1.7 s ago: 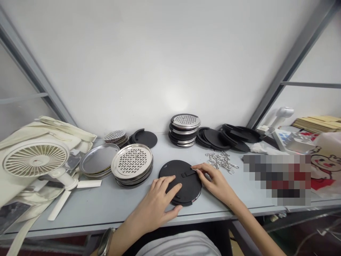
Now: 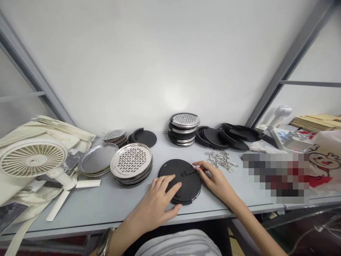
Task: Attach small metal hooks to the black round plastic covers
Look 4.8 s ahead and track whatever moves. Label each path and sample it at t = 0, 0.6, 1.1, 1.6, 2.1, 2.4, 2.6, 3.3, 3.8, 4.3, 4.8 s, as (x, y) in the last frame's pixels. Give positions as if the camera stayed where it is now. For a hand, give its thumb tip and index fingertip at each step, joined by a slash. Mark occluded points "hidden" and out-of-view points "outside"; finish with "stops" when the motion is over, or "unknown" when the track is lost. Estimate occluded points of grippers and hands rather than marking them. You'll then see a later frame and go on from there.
right hand: (198, 167)/(192, 166) (196, 170)/(192, 167) (196, 170)/(191, 169) (197, 169)/(194, 166) (198, 169)/(195, 169) (197, 168)/(200, 174) (197, 168)/(200, 176) (197, 169)/(199, 175) (196, 169)/(201, 178) stops

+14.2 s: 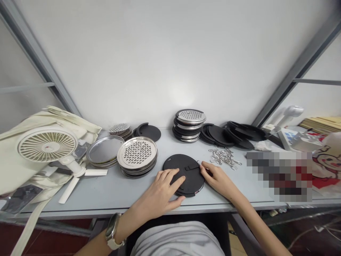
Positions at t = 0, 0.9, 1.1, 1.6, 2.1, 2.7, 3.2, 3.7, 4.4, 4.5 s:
left hand: (182, 197)/(186, 179) (182, 197)/(186, 178) (182, 197)/(186, 178) (182, 197)/(186, 179) (178, 194)/(186, 176) (178, 187)/(184, 175) (177, 193)/(186, 175) stops
right hand: (200, 166)/(207, 175) (200, 166)/(207, 175) (200, 167)/(206, 175) (200, 166)/(206, 175) (201, 164)/(201, 171) (199, 163)/(201, 171) (201, 164)/(206, 172) (202, 164)/(202, 172) stops

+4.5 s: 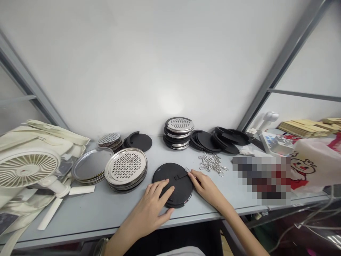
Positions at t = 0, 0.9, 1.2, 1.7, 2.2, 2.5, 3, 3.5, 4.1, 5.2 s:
black round plastic cover: (173, 185) (172, 185) (173, 185) (173, 184) (173, 184) (173, 185) (169, 190) (168, 192) stops
small metal hook: (188, 171) (188, 172) (188, 171) (189, 172) (189, 171) (190, 170) (187, 175) (187, 177) stops
left hand: (169, 207)/(175, 189) (170, 209)/(175, 189) (171, 209)/(176, 189) (171, 208)/(176, 189) (170, 208)/(176, 189) (167, 203)/(174, 190) (164, 202)/(168, 199) (179, 187)/(177, 186) (181, 183)/(176, 180) (182, 185)/(182, 180)

